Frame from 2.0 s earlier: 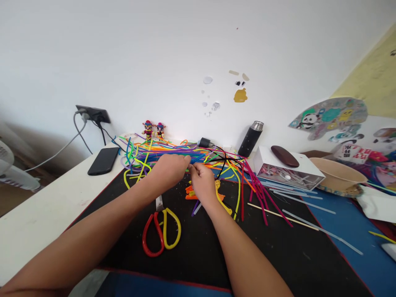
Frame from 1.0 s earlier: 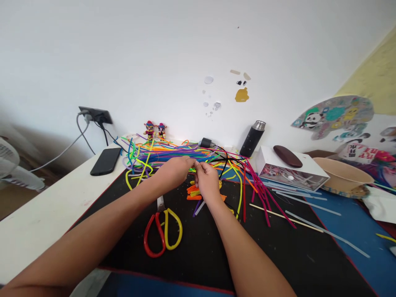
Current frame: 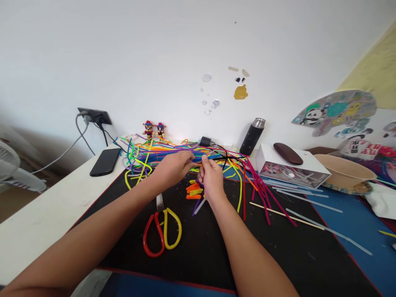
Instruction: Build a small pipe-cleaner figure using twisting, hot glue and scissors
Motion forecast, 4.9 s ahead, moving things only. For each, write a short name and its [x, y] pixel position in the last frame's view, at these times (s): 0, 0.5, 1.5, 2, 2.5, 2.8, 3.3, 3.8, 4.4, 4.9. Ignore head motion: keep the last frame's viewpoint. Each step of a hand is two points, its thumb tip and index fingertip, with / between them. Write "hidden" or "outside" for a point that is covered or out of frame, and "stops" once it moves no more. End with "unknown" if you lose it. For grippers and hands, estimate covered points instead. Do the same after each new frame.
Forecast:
short blue pipe cleaner: [197, 162] [196, 162] [195, 161] [197, 160] [198, 161] [199, 161] [199, 160] [194, 156] [193, 153] [190, 152]
left hand: [193, 163]/[191, 162] [194, 163]/[188, 169] [196, 161]/[187, 173] [196, 164]/[185, 172] [197, 164]/[188, 174] [199, 165]/[190, 175] [200, 160]/[186, 171] [197, 155]/[189, 159] [194, 149]/[188, 155] [193, 150]/[188, 155]
right hand: [203, 152]/[205, 170] [201, 154]/[205, 170] [196, 155]/[201, 168] [199, 153]/[196, 160] [200, 152]/[198, 161] [201, 152]/[202, 163] [202, 151]/[204, 165] [197, 153]/[201, 171] [199, 153]/[199, 164] [196, 154]/[194, 158]

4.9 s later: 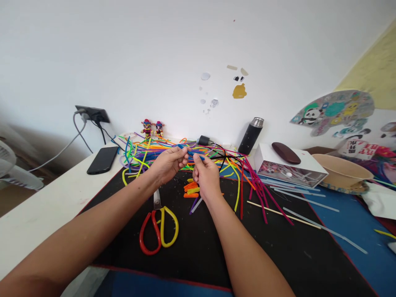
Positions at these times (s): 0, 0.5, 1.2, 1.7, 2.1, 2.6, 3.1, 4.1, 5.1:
short blue pipe cleaner: [188, 150] [187, 151] [184, 149] [187, 152] [188, 153] [191, 160] [192, 158] [194, 154] [193, 153]
left hand: [191, 149]/[186, 153] [192, 153]/[182, 162] [191, 151]/[180, 160] [190, 156]/[178, 162] [191, 161]/[180, 168] [184, 166]/[186, 169] [192, 164]/[194, 167] [195, 158]/[195, 156] [193, 156]/[195, 152]

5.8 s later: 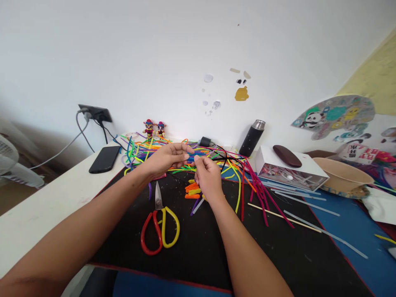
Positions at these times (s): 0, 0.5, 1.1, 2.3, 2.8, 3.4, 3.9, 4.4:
left hand: [192, 158]/[191, 154] [192, 158]/[191, 152] [192, 156]/[190, 152] [191, 161]/[194, 165] [192, 160]/[189, 164] [194, 164]/[195, 166] [194, 160]/[190, 165] [197, 166]/[190, 170]

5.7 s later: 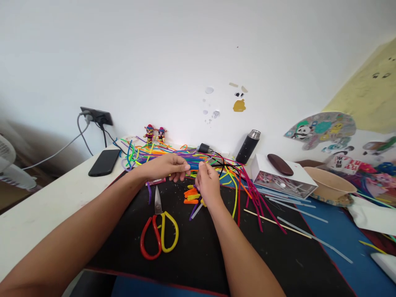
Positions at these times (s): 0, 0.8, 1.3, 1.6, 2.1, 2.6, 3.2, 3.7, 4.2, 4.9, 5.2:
short blue pipe cleaner: [194, 167] [197, 167] [195, 164] [194, 163] [193, 163] [197, 167] [201, 165] [201, 166] [193, 167] [180, 153] hidden
thin winding stick: hidden [209, 161] [209, 159] [208, 158] [207, 159] [210, 158] [213, 157] [212, 156] [205, 157] [198, 158] hidden
left hand: [194, 171]/[184, 180] [197, 168]/[186, 175] [193, 163]/[189, 175] [191, 160]/[189, 173] [190, 162]/[188, 175] [197, 169]/[189, 178] [198, 166]/[187, 174] [198, 167]/[191, 176] [191, 169]/[186, 176] [178, 160]/[175, 162] [182, 178]/[179, 179]
right hand: [201, 160]/[201, 175] [203, 159]/[204, 174] [202, 158]/[203, 174] [202, 160]/[202, 174] [200, 162]/[202, 176] [203, 158]/[203, 174] [209, 156]/[208, 174] [211, 157]/[209, 177] [200, 163]/[198, 181] [192, 165]/[187, 180] [202, 154]/[201, 169]

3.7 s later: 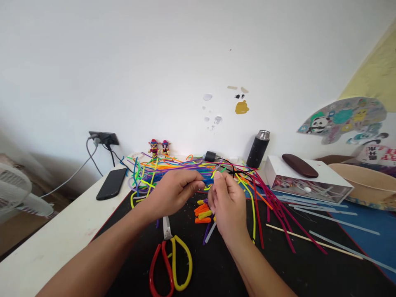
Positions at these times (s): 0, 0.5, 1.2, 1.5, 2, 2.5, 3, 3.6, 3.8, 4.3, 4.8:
short blue pipe cleaner: [208, 183] [198, 186] [184, 168] hidden hidden hidden [198, 207] stops
short yellow pipe cleaner: [200, 202] [200, 202] [200, 202] [200, 202] [201, 197] [202, 192] [202, 187] [204, 180] stops
thin winding stick: [218, 168] [211, 171] [203, 173] hidden hidden hidden [219, 175] [214, 178] stops
left hand: [205, 183]/[199, 193] [197, 187]/[192, 194] [183, 174]/[181, 177] [190, 193]/[187, 194] [197, 204]/[195, 204] [199, 200]/[201, 201] [196, 187]/[195, 188] [199, 179]/[199, 176] [203, 181]/[203, 175] [208, 180]/[204, 179] [206, 180]/[203, 180]
right hand: [218, 171]/[218, 193] [206, 179]/[206, 200] [197, 182]/[194, 200] [207, 168]/[208, 185] [232, 170]/[234, 188] [225, 174]/[227, 190] [216, 178]/[219, 194] [209, 179]/[209, 187] [206, 182]/[207, 191] stops

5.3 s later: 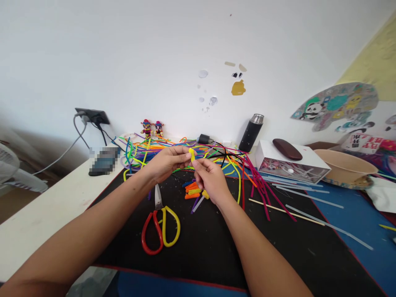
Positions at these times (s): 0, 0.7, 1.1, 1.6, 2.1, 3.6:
short yellow pipe cleaner: [192, 154] [190, 153] [190, 155] [188, 153] [185, 150] [175, 144]
yellow hot glue gun: [206, 194] [206, 194] [206, 194] [206, 194] [206, 194] [214, 190]
left hand: [194, 157]/[192, 156] [194, 158]/[191, 159] [195, 160]/[191, 162] [192, 155]/[189, 157] [190, 151]/[186, 157] [182, 145]/[180, 151]
right hand: [193, 160]/[192, 167] [191, 161]/[189, 169] [190, 162]/[192, 172] [201, 154]/[199, 164] [199, 157]/[198, 167] [214, 196]/[221, 194]

